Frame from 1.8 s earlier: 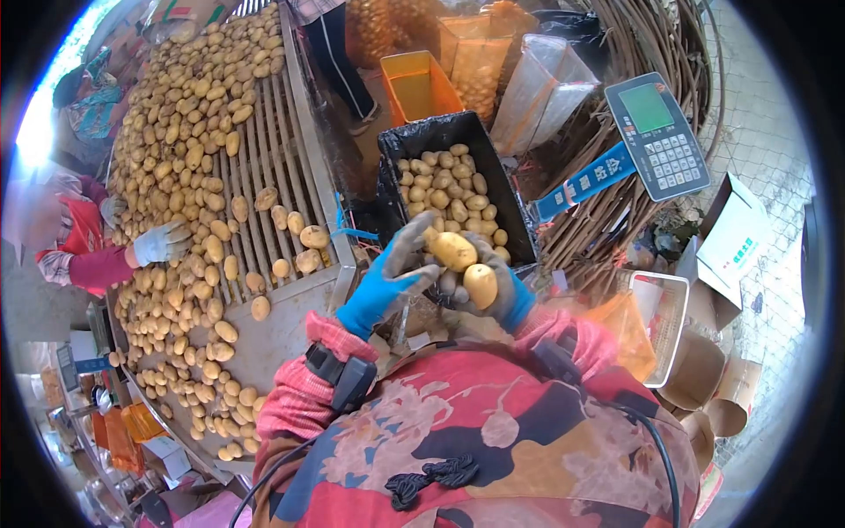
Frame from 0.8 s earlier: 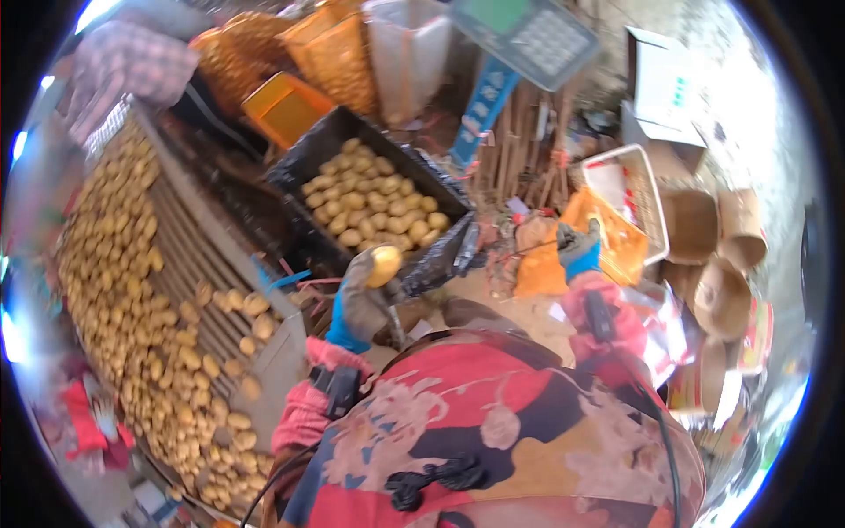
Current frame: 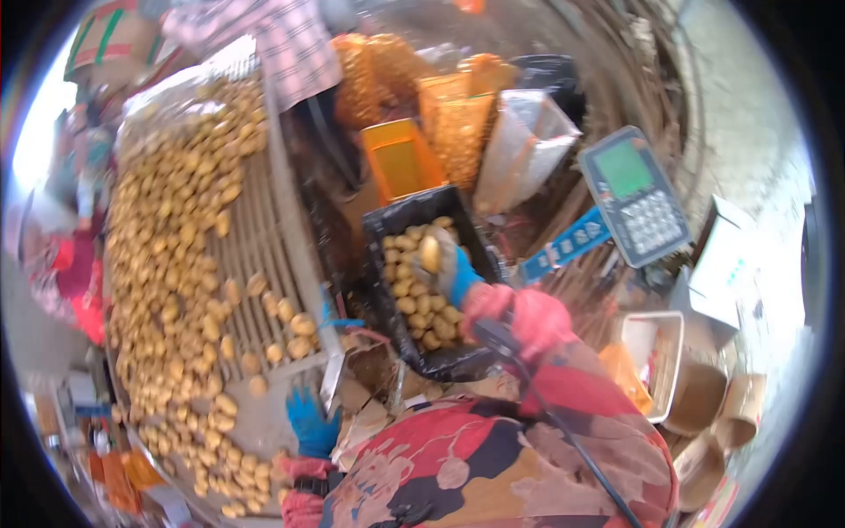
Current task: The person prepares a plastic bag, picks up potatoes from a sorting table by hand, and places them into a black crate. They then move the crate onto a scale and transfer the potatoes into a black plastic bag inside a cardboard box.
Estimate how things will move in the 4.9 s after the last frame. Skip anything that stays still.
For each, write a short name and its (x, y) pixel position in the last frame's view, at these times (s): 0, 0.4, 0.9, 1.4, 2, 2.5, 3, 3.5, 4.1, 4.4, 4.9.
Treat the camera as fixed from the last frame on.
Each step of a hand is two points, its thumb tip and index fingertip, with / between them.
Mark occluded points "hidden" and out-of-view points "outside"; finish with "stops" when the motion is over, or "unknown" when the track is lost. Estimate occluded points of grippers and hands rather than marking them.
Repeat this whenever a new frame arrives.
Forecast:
yellow potato: (430, 253) (415, 176) hidden hidden hidden hidden hidden hidden hidden hidden hidden
yellow potato: hidden hidden hidden hidden hidden (253, 500) outside (276, 522) (284, 508) (287, 503) (290, 503)
blemished yellow potato: hidden hidden hidden hidden (244, 469) (244, 469) (236, 478) (234, 472) (279, 465) (267, 424) (360, 374)
left hand: (339, 404)/(314, 377) (335, 401)/(312, 376) (326, 417)/(316, 398) (280, 463)/(268, 453) (268, 482)/(258, 476) (243, 509)/(245, 494) (264, 527)/(259, 510) (256, 514)/(252, 497) (266, 483)/(270, 473) (269, 482)/(274, 474) (273, 480)/(281, 476)
right hand: (440, 226)/(423, 240) (351, 263)/(348, 267) (311, 404)/(300, 385) (284, 335)/(273, 307) (231, 424)/(216, 411) (244, 473)/(227, 458) (228, 471)/(230, 474) (226, 459)/(228, 472) (273, 460)/(262, 446) (256, 414)/(259, 423) (360, 352)/(341, 369)

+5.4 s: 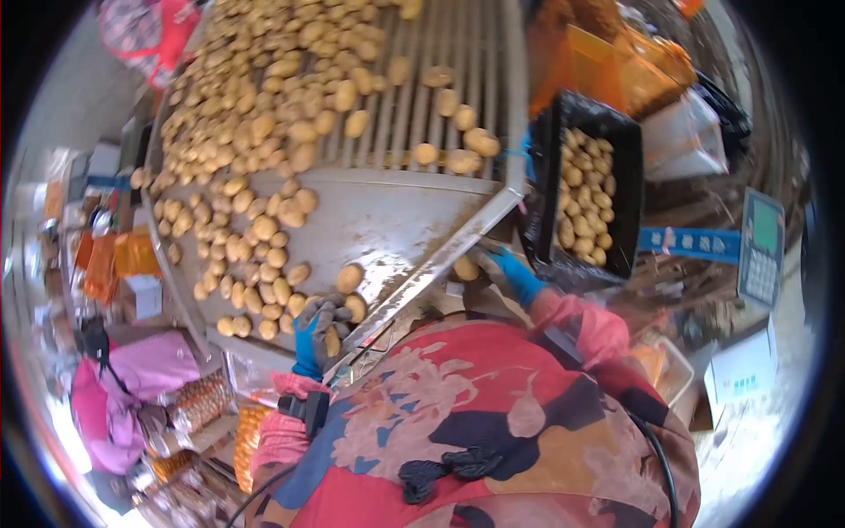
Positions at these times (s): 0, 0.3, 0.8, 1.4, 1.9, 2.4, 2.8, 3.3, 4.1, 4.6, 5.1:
yellow potato: (331, 342) (331, 345) (299, 337) (280, 330) (280, 315) (269, 325) (267, 335) (269, 339) (276, 338) (279, 338) (284, 343)
yellow potato: hidden hidden hidden (261, 299) (257, 294) (246, 310) (245, 317) (252, 317) (260, 315) stops
yellow potato: hidden hidden hidden hidden hidden (263, 298) (264, 308) (272, 315) (282, 313) (286, 314) (292, 318)
yellow potato: hidden hidden hidden hidden hidden hidden hidden (264, 293) (274, 291) (280, 291) (287, 292)
left hand: (328, 305)/(339, 301) (328, 308)/(338, 299) (277, 305)/(287, 293) (245, 308)/(268, 288) (243, 302)/(265, 270) (232, 314)/(249, 275) (231, 320)/(252, 289) (226, 303)/(249, 268) (247, 280)/(275, 251) (263, 255)/(298, 233) (294, 245)/(335, 229)
right hand: (480, 252)/(470, 252) (458, 285)/(450, 288) (302, 226)/(283, 221) (287, 150)/(279, 131) (304, 180)/(290, 162) (241, 226)/(224, 214) (260, 220)/(242, 211) (245, 144)/(243, 127) (245, 183)/(231, 159) (288, 183)/(267, 161) (329, 149)/(316, 133)

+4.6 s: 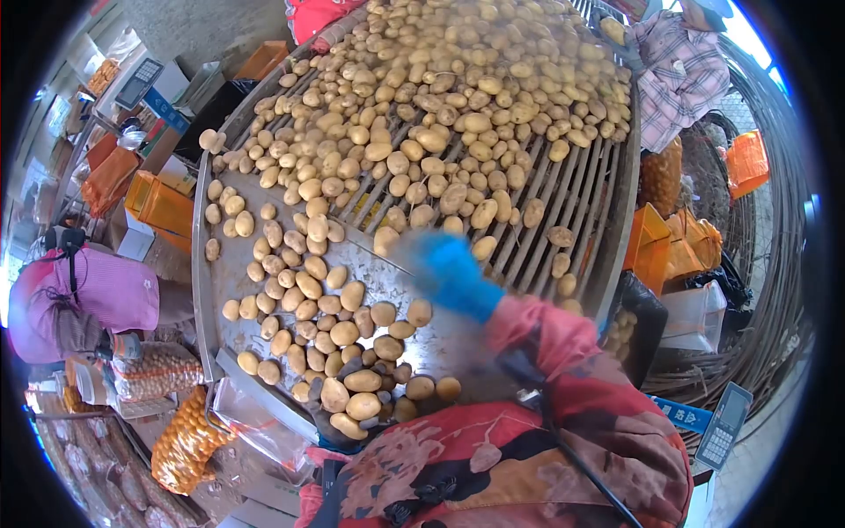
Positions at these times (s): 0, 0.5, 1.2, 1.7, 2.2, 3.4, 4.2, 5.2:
yellow potato: (347, 426) (358, 436) (372, 449) (370, 449) (424, 461) hidden hidden hidden
yellow potato: (334, 395) (344, 403) (362, 417) (369, 417) (426, 428) hidden hidden hidden
yellow potato: (363, 407) (374, 416) (390, 431) (395, 436) (448, 446) hidden hidden hidden
yellow potato: (363, 381) (376, 389) (394, 404) (402, 415) (460, 423) hidden hidden hidden
yellow potato: hidden hidden hidden (520, 359) (519, 426) (622, 437) (653, 381) (652, 370)
left hand: (357, 340)/(400, 332) (400, 347)/(443, 348) (417, 398)/(459, 401) (398, 375)/(447, 383) (430, 408)/(478, 415) (635, 400)/(628, 397) (579, 370)/(608, 339) (578, 374)/(600, 341)
right hand: (411, 280)/(401, 247) (469, 273)/(466, 251) (534, 329)/(546, 296) (509, 367)/(518, 347) (517, 409)/(504, 401) (635, 415)/(618, 406) (664, 362)/(657, 362) (664, 357)/(655, 350)

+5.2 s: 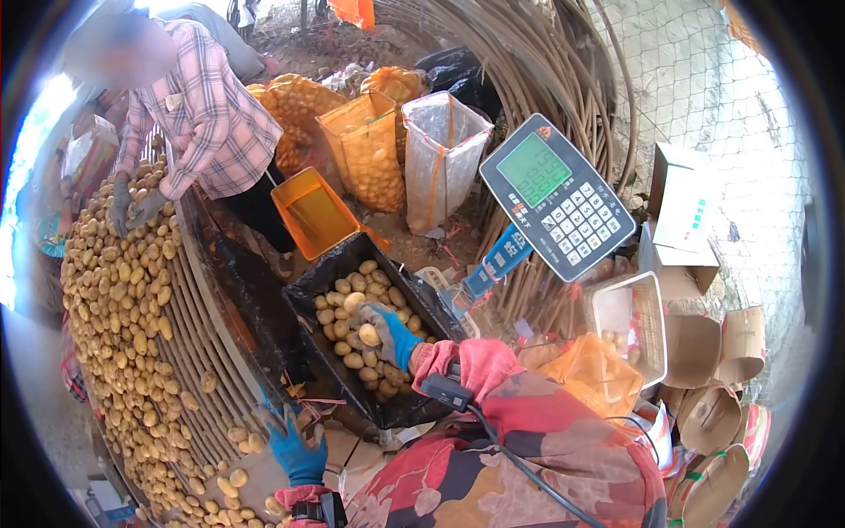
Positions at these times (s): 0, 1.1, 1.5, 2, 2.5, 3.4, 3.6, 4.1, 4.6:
pink string loop: hidden hidden hidden hidden hidden (424, 379) (426, 330) (256, 279) (201, 326)
yellow potato: (370, 334) (318, 418) hidden hidden hidden hidden hidden hidden hidden
left hand: (317, 432)/(285, 407) (306, 439)/(258, 421) (265, 445)/(231, 434) (264, 433)/(251, 418) (310, 437)/(282, 418) (440, 371)/(437, 366) (438, 362)/(443, 363) (210, 283)/(217, 272) (145, 375)/(150, 367)
right hand: (360, 313)/(351, 318) (315, 406)/(313, 414) (253, 433)/(248, 417) (418, 448)/(417, 442) (466, 385)/(473, 371) (490, 381)/(482, 376) (482, 377)/(474, 372) (503, 371)/(498, 365) (503, 376)/(501, 373)

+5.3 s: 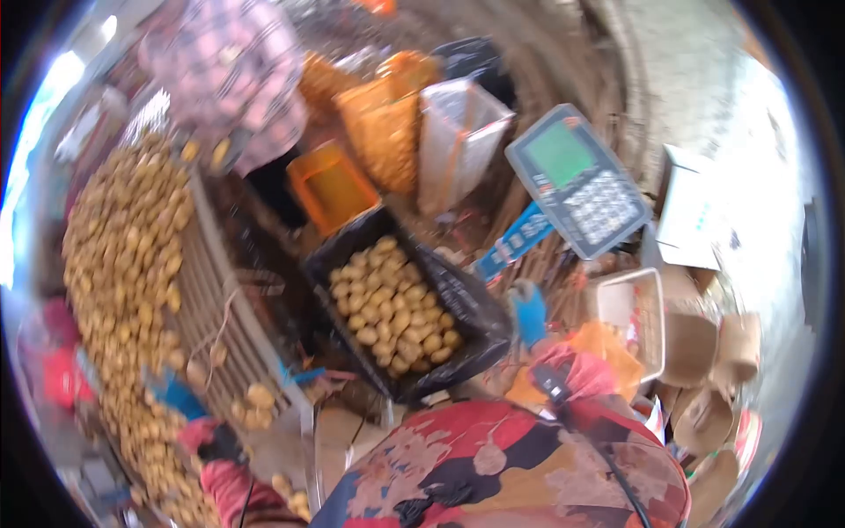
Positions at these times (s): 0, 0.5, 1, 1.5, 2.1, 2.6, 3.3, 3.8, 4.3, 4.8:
pink string loop: (222, 333) (231, 308) stops
left hand: (160, 366)/(145, 363) (300, 309)/(307, 310) (291, 277)/(290, 275) (429, 338)/(418, 310) (322, 278)/(303, 266) (316, 306)/(299, 293) (325, 313)/(312, 306) (372, 358)/(363, 365) (388, 373)/(376, 371) (436, 335)/(432, 325)
right hand: (511, 292)/(515, 283) (424, 238)/(420, 250) (398, 202)/(397, 199) (484, 280)/(489, 264) (495, 335)/(493, 325) (488, 310)/(484, 295) (485, 348)/(496, 326) (475, 329)/(481, 324) (484, 288)/(496, 279) (448, 353)/(442, 350)

